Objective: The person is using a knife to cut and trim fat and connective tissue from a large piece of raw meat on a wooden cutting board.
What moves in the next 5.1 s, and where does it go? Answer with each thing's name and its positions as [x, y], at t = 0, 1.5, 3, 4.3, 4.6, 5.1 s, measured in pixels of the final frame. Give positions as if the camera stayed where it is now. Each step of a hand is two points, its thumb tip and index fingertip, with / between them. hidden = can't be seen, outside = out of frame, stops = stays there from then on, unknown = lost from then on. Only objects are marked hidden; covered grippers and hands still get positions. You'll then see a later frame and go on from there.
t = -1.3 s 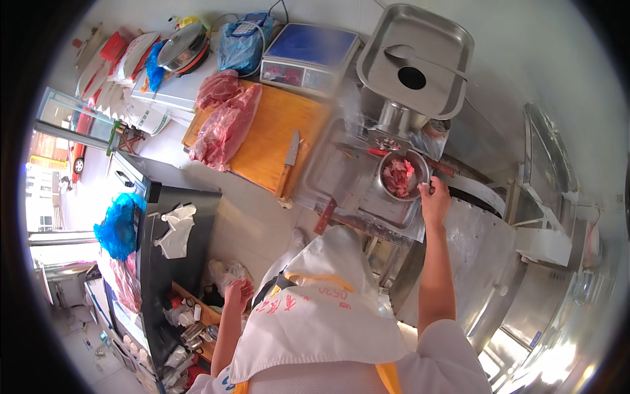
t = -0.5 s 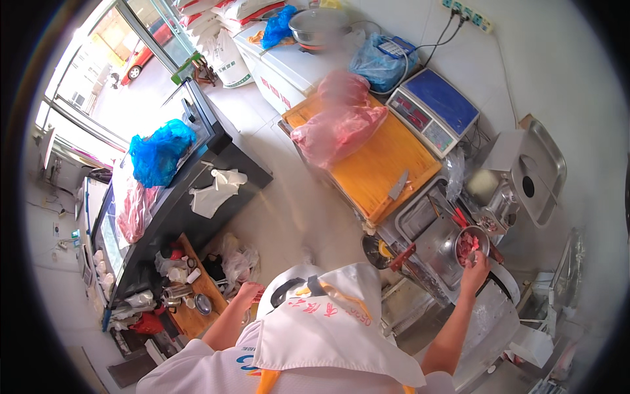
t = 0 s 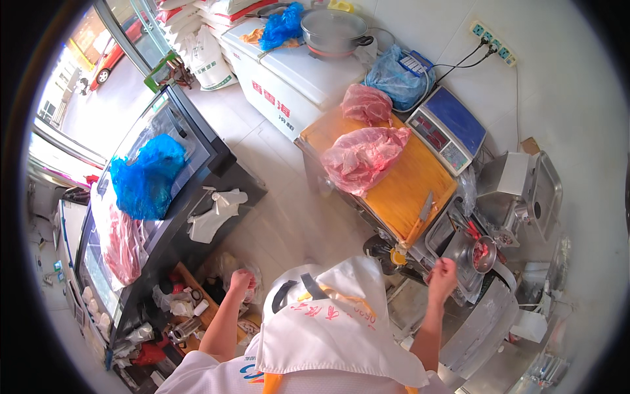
large piece of raw meat: [364, 158] [370, 150] [401, 172] stops
wooden-handled knife: [421, 217] [421, 217] [417, 222] [408, 233] [399, 233] [420, 206]
left hand: [252, 273]/[254, 274] [353, 152]/[353, 158] [376, 143]/[386, 146] [394, 184]/[393, 178] [396, 186]/[395, 178] [395, 178]/[396, 174]
right hand: [438, 263]/[441, 262] [378, 159]/[379, 166] [403, 237]/[414, 237] [395, 252]/[385, 245] [385, 253]/[376, 245] [397, 222]/[407, 225]

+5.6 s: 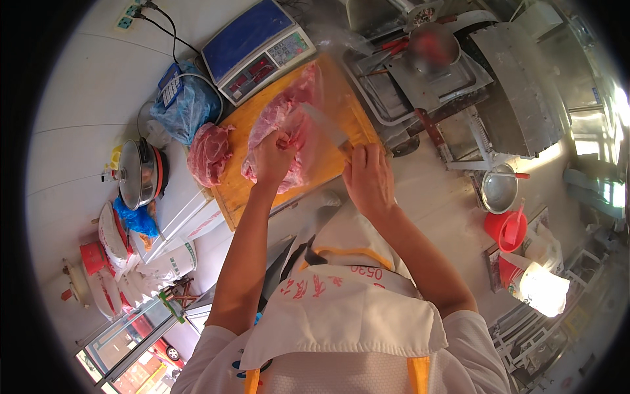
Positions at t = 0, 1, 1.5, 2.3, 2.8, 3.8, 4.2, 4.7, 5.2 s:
wooden-handled knife: [337, 137] [318, 157] [310, 170] [332, 178] [333, 159] [324, 176] [329, 181] [328, 187] [332, 193]
left hand: [292, 146]/[287, 139] [289, 148]/[281, 149] [291, 147]/[281, 150] [283, 160]/[273, 161] [296, 144]/[289, 138] [290, 157]/[285, 154] [287, 165]/[282, 163] [276, 170]/[271, 169] [269, 171]/[265, 172]
right hand: [347, 165]/[356, 152] [324, 173]/[327, 173] [315, 189]/[322, 186] [343, 204]/[348, 200] [345, 184]/[348, 180] [341, 193]/[345, 189] [348, 197]/[353, 194] [345, 200]/[353, 198] [352, 208]/[358, 206]

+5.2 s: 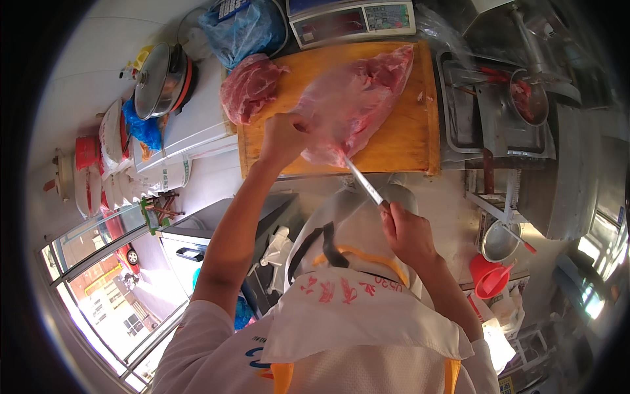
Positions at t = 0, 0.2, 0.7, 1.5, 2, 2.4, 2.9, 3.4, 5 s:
large piece of raw meat: [351, 104] [356, 104] [353, 106] [346, 106] [349, 105] [347, 106] [349, 106] [345, 110] [340, 111]
wooden-handled knife: [371, 189] [367, 159] [390, 164] [358, 196] [363, 195] [363, 199] [358, 142] [353, 149] [381, 147]
left hand: [313, 136]/[308, 133] [319, 134]/[313, 131] [305, 126]/[309, 110] [319, 152]/[327, 145] [314, 151]/[323, 144] [314, 156]/[323, 148] [322, 129]/[316, 112] [311, 131]/[309, 115] [319, 125]/[319, 113]
right hand: [385, 214]/[391, 214] [378, 184]/[384, 185] [400, 197]/[405, 198] [368, 218]/[373, 218] [372, 224]/[378, 225] [373, 223]/[379, 223] [369, 171]/[377, 170] [366, 180]/[371, 179] [388, 181]/[390, 183]

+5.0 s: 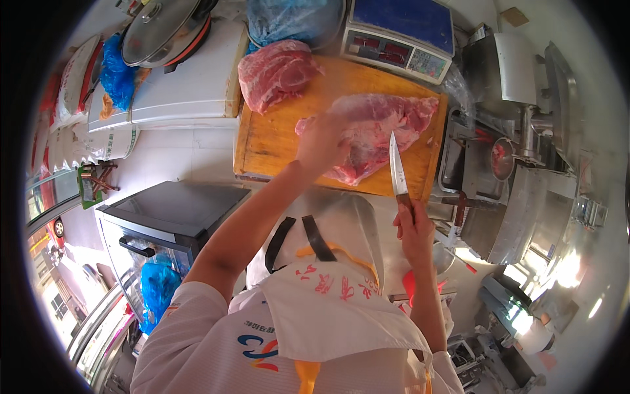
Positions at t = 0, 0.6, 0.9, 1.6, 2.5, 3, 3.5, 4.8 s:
large piece of raw meat: [368, 134] [373, 131] [376, 131] [378, 131] [382, 131] [377, 131] stops
wooden-handled knife: [399, 177] [409, 164] [417, 159] [445, 165] [446, 161] [440, 162] [382, 149] [367, 158]
left hand: [342, 140]/[346, 129] [359, 146]/[361, 131] [360, 140]/[361, 125] [398, 167]/[413, 143] [386, 171]/[398, 154] [349, 139]/[350, 129] [349, 137]/[344, 135] [335, 142]/[335, 140]
right hand: [401, 208]/[399, 209] [415, 191]/[412, 192] [426, 187]/[421, 187] [447, 190]/[441, 190] [450, 187]/[444, 185] [443, 187]/[438, 187] [398, 170]/[398, 170] [380, 183]/[384, 183]

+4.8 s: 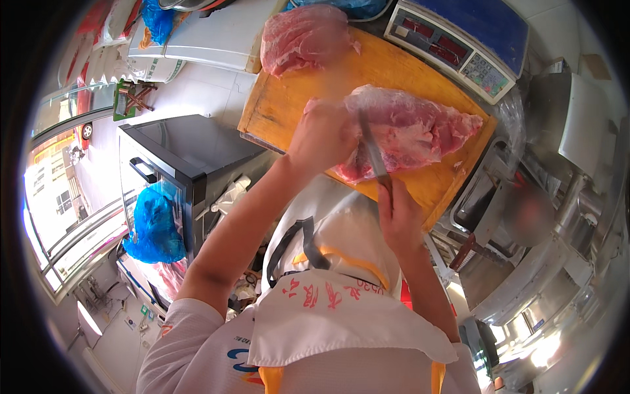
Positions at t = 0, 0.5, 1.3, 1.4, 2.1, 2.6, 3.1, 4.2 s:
wooden-handled knife: [376, 159] [372, 174] [420, 173] [430, 176] [448, 165] [457, 150] [460, 182] [418, 167]
left hand: [344, 130]/[344, 128] [337, 135]/[341, 131] [357, 129]/[357, 90] [360, 136]/[359, 93] [362, 133]/[369, 90] [377, 141]/[376, 112] [404, 102]/[400, 94] [394, 109]/[390, 98]
right hand: [380, 191]/[386, 194] [384, 207]/[390, 206] [420, 208]/[421, 205] [426, 211]/[425, 208] [425, 173]/[431, 177] [433, 158]/[442, 159] [432, 194]/[438, 191] [382, 183]/[389, 187]

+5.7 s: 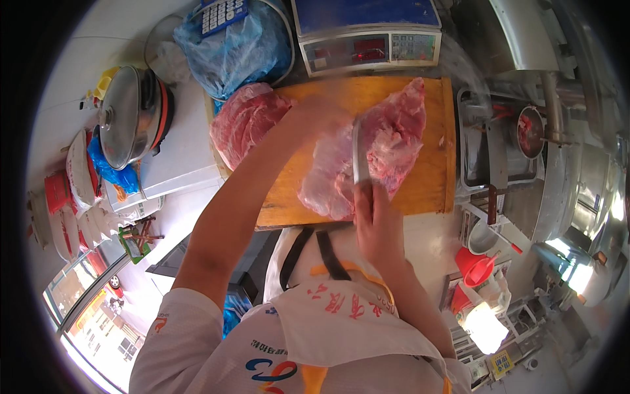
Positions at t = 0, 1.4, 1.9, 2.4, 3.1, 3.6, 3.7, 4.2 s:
wooden-handled knife: [360, 165] [362, 151] [359, 174] [364, 164] [359, 185] [365, 171] [373, 149] [402, 151]
left hand: [345, 121]/[339, 123] [344, 121]/[337, 127] [331, 137]/[323, 141] [320, 143]/[310, 150] [314, 159]/[305, 168] [304, 165]/[292, 172] [308, 165]/[301, 167] [353, 149]/[348, 142]
right hand: [361, 188]/[362, 189] [362, 178]/[367, 182] [368, 199]/[370, 196] [372, 191]/[374, 188] [373, 204]/[376, 201] [381, 195]/[385, 195] [386, 179]/[387, 181] [411, 182]/[406, 184]

